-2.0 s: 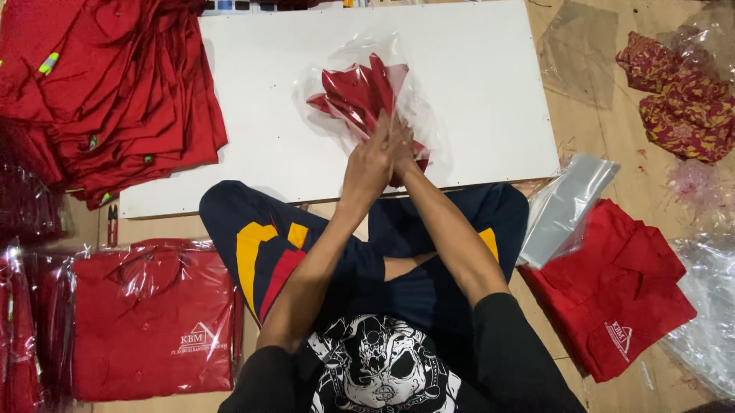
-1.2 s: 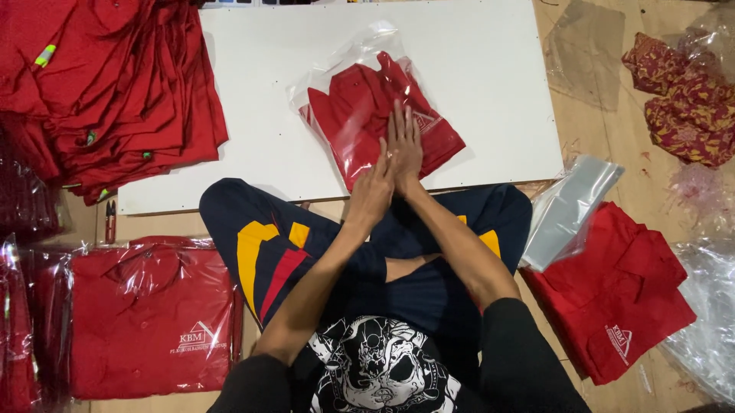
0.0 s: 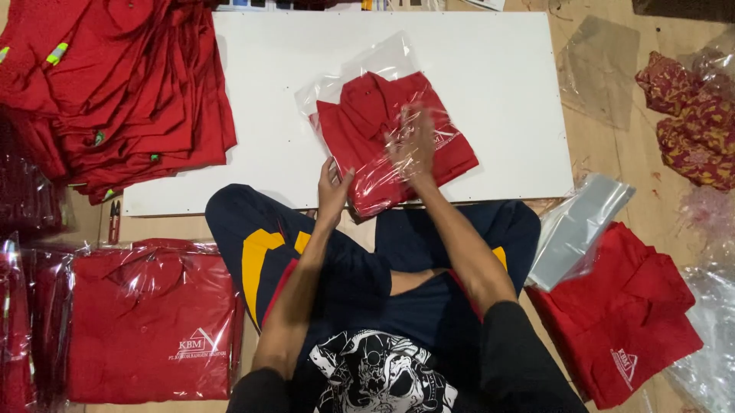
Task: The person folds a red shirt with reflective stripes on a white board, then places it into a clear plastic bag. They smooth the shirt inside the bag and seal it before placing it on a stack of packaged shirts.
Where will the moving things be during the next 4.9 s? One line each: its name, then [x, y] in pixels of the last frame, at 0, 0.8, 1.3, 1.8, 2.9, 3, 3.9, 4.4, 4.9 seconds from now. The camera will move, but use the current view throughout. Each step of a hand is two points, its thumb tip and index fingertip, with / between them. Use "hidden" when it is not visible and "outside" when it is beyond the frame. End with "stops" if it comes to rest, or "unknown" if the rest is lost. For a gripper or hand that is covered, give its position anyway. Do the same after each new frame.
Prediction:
folded red shirt with reflective stripe: [390, 142] [397, 157] stops
clear plastic bag: [384, 128] [397, 147] stops
left hand: [352, 169]/[329, 157] [344, 155]/[335, 144] [344, 162]/[330, 148] [347, 168]/[329, 145] [368, 186]/[349, 146] [368, 190]/[353, 147] [365, 186]/[344, 151] stops
right hand: [383, 134]/[402, 105] [349, 144]/[349, 125] [337, 143]/[334, 120] [333, 139]/[336, 118] [416, 133]/[436, 109] [412, 129]/[427, 109] [410, 126]/[425, 110] [411, 130]/[424, 114] [415, 126]/[426, 103]

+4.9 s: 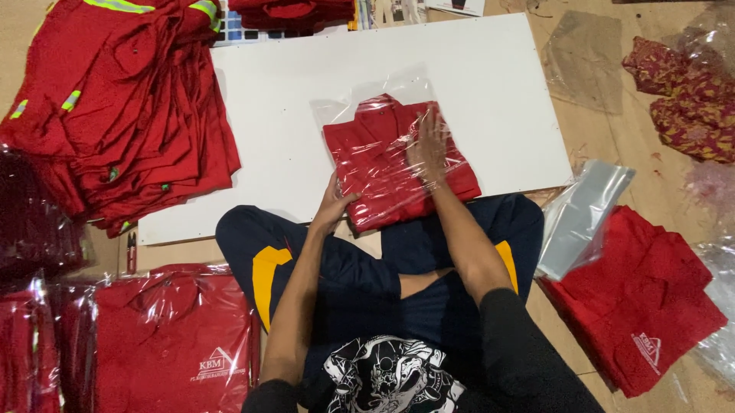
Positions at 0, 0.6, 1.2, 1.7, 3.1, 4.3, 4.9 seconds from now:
folded red shirt with reflective stripe: [397, 162] [392, 155] [392, 150] [389, 152] [371, 134] [377, 128] [377, 117]
clear plastic bag: [393, 153] [389, 145] [389, 141] [386, 142] [370, 127] [375, 123] [377, 122]
left hand: [364, 195]/[342, 163] [360, 180]/[339, 161] [365, 182]/[340, 158] [357, 183]/[334, 160] [330, 166]/[303, 159] [343, 187]/[327, 156] [331, 173]/[319, 152]
right hand: [409, 134]/[418, 112] [381, 168]/[399, 140] [417, 154]/[436, 146] [398, 181]/[410, 161] [441, 175]/[444, 171] [438, 172]/[446, 149] [435, 162]/[445, 158]

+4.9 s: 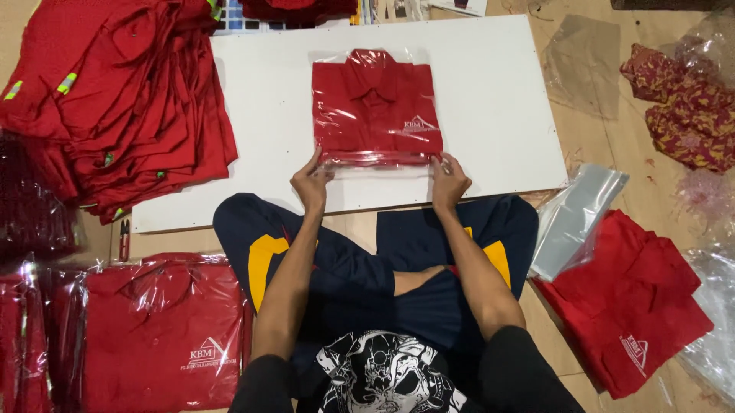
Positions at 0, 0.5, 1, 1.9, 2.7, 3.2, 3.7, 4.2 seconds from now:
folded red shirt with reflective stripe: [376, 110] [373, 122] [377, 126] [377, 121] [379, 116] [382, 119] [387, 129] [389, 134]
clear plastic bag: [376, 115] [375, 126] [378, 131] [378, 130] [382, 128] [384, 129] [390, 137] [391, 142]
left hand: [328, 165]/[317, 144] [315, 167]/[307, 155] [331, 169]/[326, 176] [337, 173]/[330, 176] [334, 182]/[333, 178] [325, 178]/[320, 178] [359, 209]/[349, 222] [355, 179]/[336, 166]
right hand: [432, 158]/[442, 154] [459, 170]/[459, 162] [435, 176]/[442, 167] [438, 169]/[441, 173] [438, 165]/[444, 167] [458, 177]/[464, 171] [385, 136]/[395, 116] [388, 130]/[407, 109]

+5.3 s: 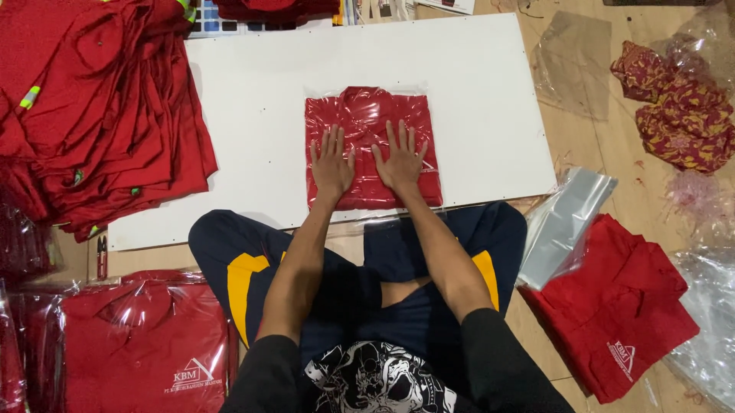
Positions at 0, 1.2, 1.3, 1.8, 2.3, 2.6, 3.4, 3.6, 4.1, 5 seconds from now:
folded red shirt with reflective stripe: [371, 149] [369, 150] [368, 150] [366, 153] [368, 147] [358, 124] stops
clear plastic bag: [371, 157] [369, 156] [368, 157] [366, 161] [368, 155] [361, 132] stops
left hand: [353, 149]/[342, 130] [333, 117]/[322, 94] [315, 136]/[297, 116] [340, 182]/[325, 158] [367, 224]/[370, 183] [367, 219]/[370, 181] [362, 192]/[364, 185] [365, 197]/[365, 190] [329, 177]/[329, 171] [366, 195]/[364, 189]
right hand: [373, 146]/[387, 123] [402, 124]/[413, 99] [427, 139]/[448, 123] [406, 165]/[419, 142] [405, 185]/[424, 173] [419, 181]/[421, 175] [366, 194]/[365, 183] [364, 196]/[349, 168] [347, 186]/[350, 160] [348, 190]/[352, 155]

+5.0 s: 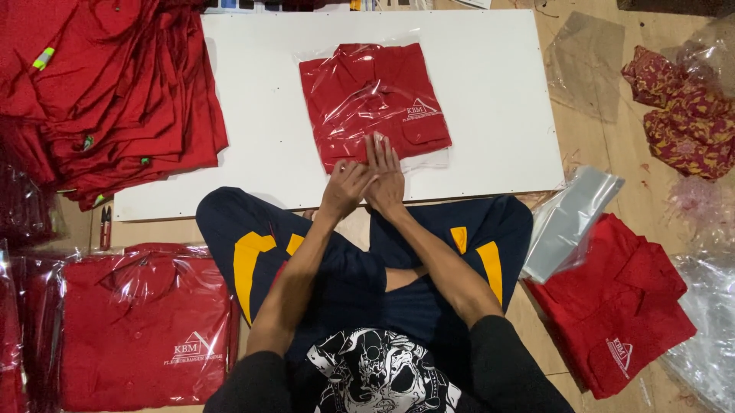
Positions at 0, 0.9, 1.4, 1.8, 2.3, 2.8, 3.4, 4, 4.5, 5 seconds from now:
left hand: [376, 179]/[375, 173] [327, 157]/[319, 150] [320, 153]/[314, 150] [327, 154]/[312, 147] [321, 151]/[315, 148] [322, 152]/[311, 147] [322, 153]/[310, 146] [328, 154]/[309, 145] [327, 145]/[300, 129] [326, 151]/[302, 138]
right hand: [358, 173]/[365, 137] [337, 163]/[337, 138] [330, 160]/[332, 139] [330, 166]/[328, 142] [327, 161]/[324, 139] [342, 162]/[349, 132] [371, 155]/[383, 132] [356, 172]/[366, 146] [415, 159]/[398, 185] [388, 130]/[385, 141]

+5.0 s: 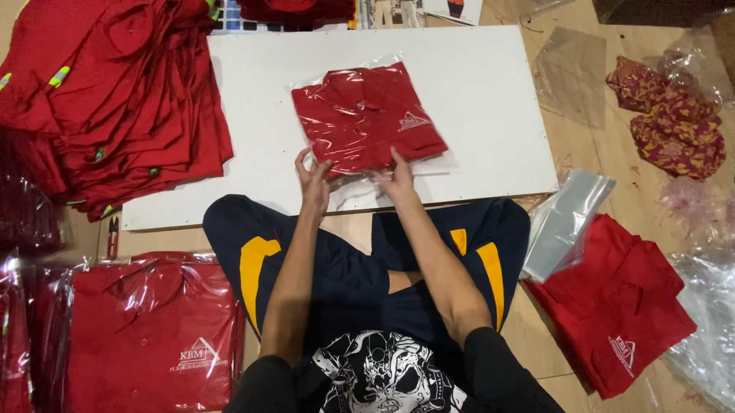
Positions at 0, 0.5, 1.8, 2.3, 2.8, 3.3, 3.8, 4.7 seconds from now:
folded red shirt with reflective stripe: [366, 119] [391, 17] [370, 118] stops
clear plastic bag: [369, 126] [386, 21] [371, 127] stops
left hand: [329, 159]/[306, 147] [312, 162]/[300, 161] [361, 160]/[350, 134] [331, 143]/[331, 126] [329, 180]/[329, 166] [325, 191]/[317, 167] [321, 195]/[312, 170] [322, 193]/[299, 164]
right hand: [388, 137]/[385, 148] [394, 58]/[376, 15] [373, 151]/[385, 125] [367, 150]/[373, 140] [320, 200]/[319, 198] [319, 200]/[319, 201] [318, 201]/[322, 203] [319, 197]/[321, 194]

